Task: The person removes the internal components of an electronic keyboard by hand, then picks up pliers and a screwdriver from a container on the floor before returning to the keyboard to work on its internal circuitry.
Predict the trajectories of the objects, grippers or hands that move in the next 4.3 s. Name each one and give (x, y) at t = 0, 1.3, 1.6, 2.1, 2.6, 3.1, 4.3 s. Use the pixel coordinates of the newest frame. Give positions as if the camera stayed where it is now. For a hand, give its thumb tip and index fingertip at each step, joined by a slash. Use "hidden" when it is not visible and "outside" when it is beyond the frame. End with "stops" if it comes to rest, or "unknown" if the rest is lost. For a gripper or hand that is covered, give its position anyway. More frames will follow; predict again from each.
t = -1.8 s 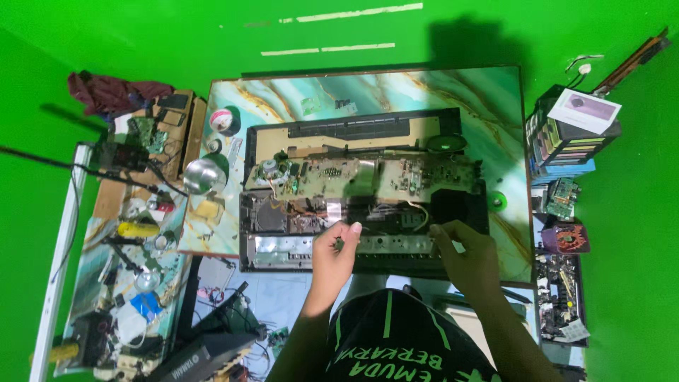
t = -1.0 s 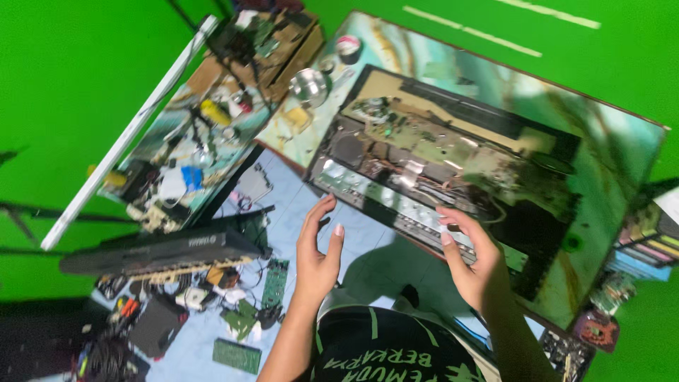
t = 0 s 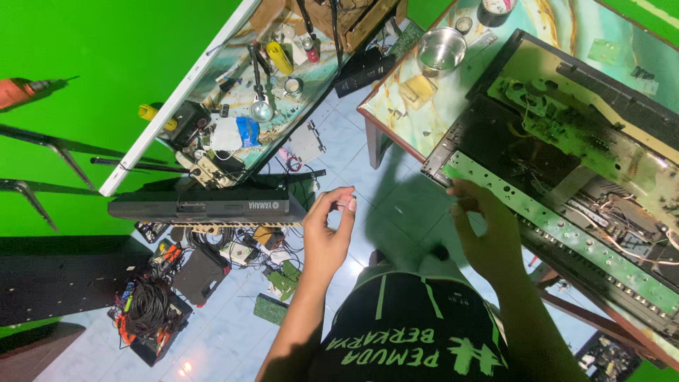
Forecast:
left hand: (353, 202)/(349, 190) (412, 78)/(414, 71) (415, 63)/(418, 60) (431, 37)/(432, 37) (452, 35)/(457, 38) (461, 57)/(459, 62) (437, 103)/(445, 99)
right hand: (456, 208)/(456, 183) (472, 108)/(477, 105) (472, 87)/(477, 83) (474, 74)/(474, 75) (497, 89)/(509, 60) (504, 89)/(510, 78) (471, 156)/(479, 157)

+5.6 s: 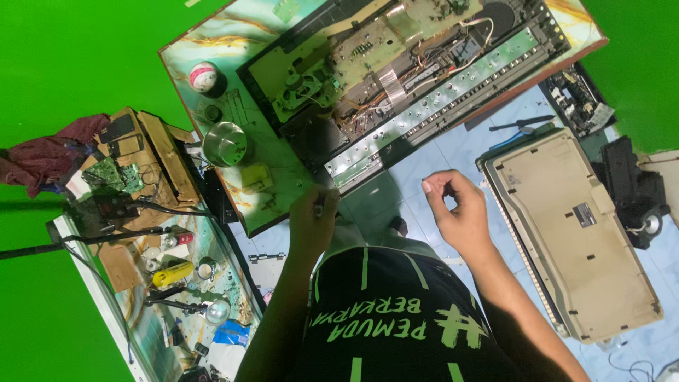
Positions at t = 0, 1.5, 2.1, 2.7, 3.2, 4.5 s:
left hand: (338, 192)/(335, 196) (409, 141)/(405, 147) (501, 189)/(520, 180) (651, 358)/(675, 351) outside outside
right hand: (428, 186)/(431, 186) (514, 193)/(515, 191) (559, 296)/(580, 291) outside outside outside

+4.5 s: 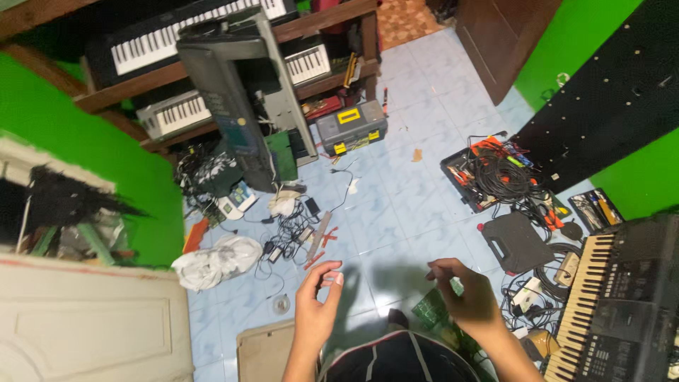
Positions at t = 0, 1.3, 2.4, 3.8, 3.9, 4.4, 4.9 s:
left hand: (340, 278)/(337, 266) (461, 87)/(471, 71) (514, 39)/(524, 40) (453, 176)/(458, 174) (450, 177)/(455, 175) (438, 185)/(440, 183) (453, 183)/(449, 181)
right hand: (437, 272)/(434, 265) (510, 124)/(518, 115) (559, 93)/(561, 97) (467, 186)/(469, 188) (464, 188)/(467, 190) (450, 194)/(461, 195) (455, 187)/(454, 189)

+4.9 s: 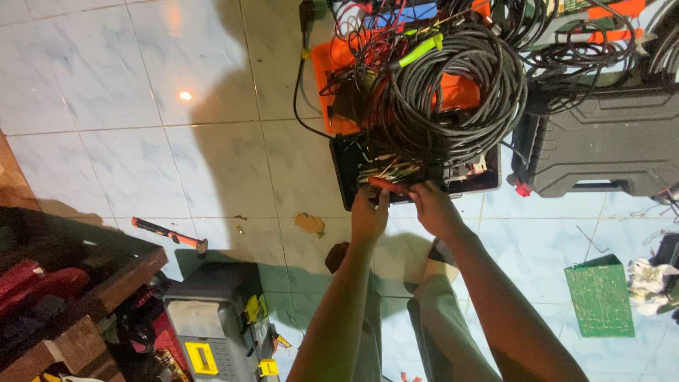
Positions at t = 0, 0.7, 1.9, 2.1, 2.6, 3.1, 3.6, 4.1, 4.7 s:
orange-handled pliers: (389, 188) (358, 191) (346, 183) (347, 183) (372, 184) (380, 185) (379, 153) (376, 115) (382, 69)
orange and black screwdriver: hidden hidden (338, 160) (340, 161) (370, 160) (382, 155) (379, 115) (374, 72) (377, 29)
amber-handled screwdriver: hidden hidden (379, 187) (377, 198) (391, 199) (399, 181) (398, 143) (399, 97) (401, 55)
left hand: (390, 182)/(377, 180) (357, 175)/(353, 174) (363, 182)/(355, 172) (364, 184)/(355, 169) (393, 185)/(389, 180) (400, 190)/(399, 178) (400, 156)/(392, 137) (398, 114)/(388, 95) (408, 68)/(397, 53)
right hand: (405, 189)/(406, 186) (400, 198)/(399, 188) (380, 147)/(401, 142) (385, 145)/(395, 144) (386, 190)/(379, 182) (396, 198)/(399, 166) (414, 133)/(415, 123) (417, 70)/(417, 58) outside

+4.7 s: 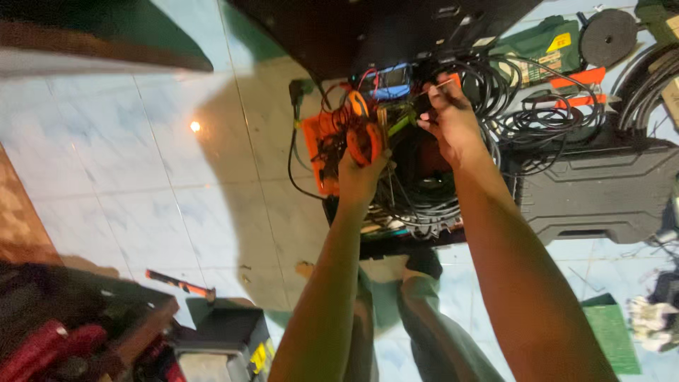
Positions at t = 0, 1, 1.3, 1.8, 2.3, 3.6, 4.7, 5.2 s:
orange-handled pliers: (365, 149) (365, 218) (357, 227) (349, 242) (344, 285) hidden hidden hidden
orange and black screwdriver: (360, 108) (362, 171) (357, 188) (347, 208) (338, 236) hidden hidden hidden
amber-handled screwdriver: (383, 129) (383, 196) (373, 209) (365, 223) (363, 260) hidden hidden hidden
long orange-handled screwdriver: (443, 84) (446, 184) (414, 189) (396, 182) (414, 305) hidden hidden hidden
left hand: (390, 141)/(379, 126) (378, 224)/(364, 200) (373, 232)/(364, 212) (372, 243)/(366, 229) (373, 285)/(365, 265) unknown
right hand: (422, 74)/(430, 55) (472, 153)/(460, 159) (417, 159)/(406, 157) (418, 148)/(434, 153) (392, 256)/(381, 260) unknown

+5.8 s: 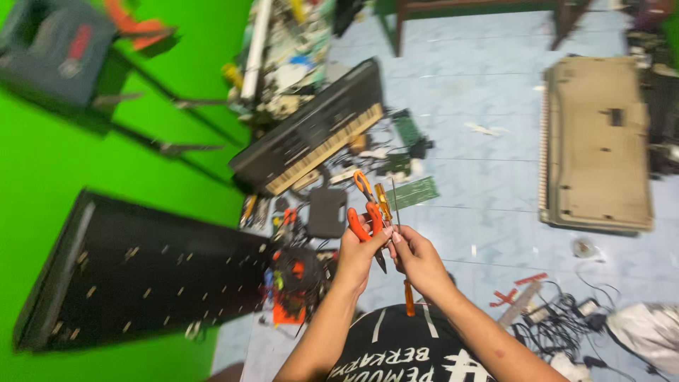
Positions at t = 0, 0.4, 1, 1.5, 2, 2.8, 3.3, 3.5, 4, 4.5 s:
orange-handled pliers: (367, 228) (490, 193) (507, 166) (481, 131) (542, 80) (609, 1) outside outside outside outside
orange and black screwdriver: (364, 187) (506, 149) (527, 126) (507, 93) (572, 41) outside outside outside outside outside
amber-handled screwdriver: (383, 204) (520, 174) (539, 149) (515, 118) (578, 65) outside outside outside outside outside
long orange-handled screwdriver: (404, 271) (517, 257) (529, 218) (499, 180) (562, 136) (621, 42) outside outside outside outside
left hand: (387, 231)/(383, 221) (516, 199)/(509, 184) (526, 174)/(519, 162) (498, 134)/(495, 129) (564, 88)/(558, 80) (631, 6)/outside outside outside outside outside
right hand: (394, 238)/(383, 239) (518, 212)/(501, 211) (536, 184)/(519, 180) (506, 150)/(493, 148) (559, 105)/(545, 104) (636, 12)/(622, 13) outside outside outside outside

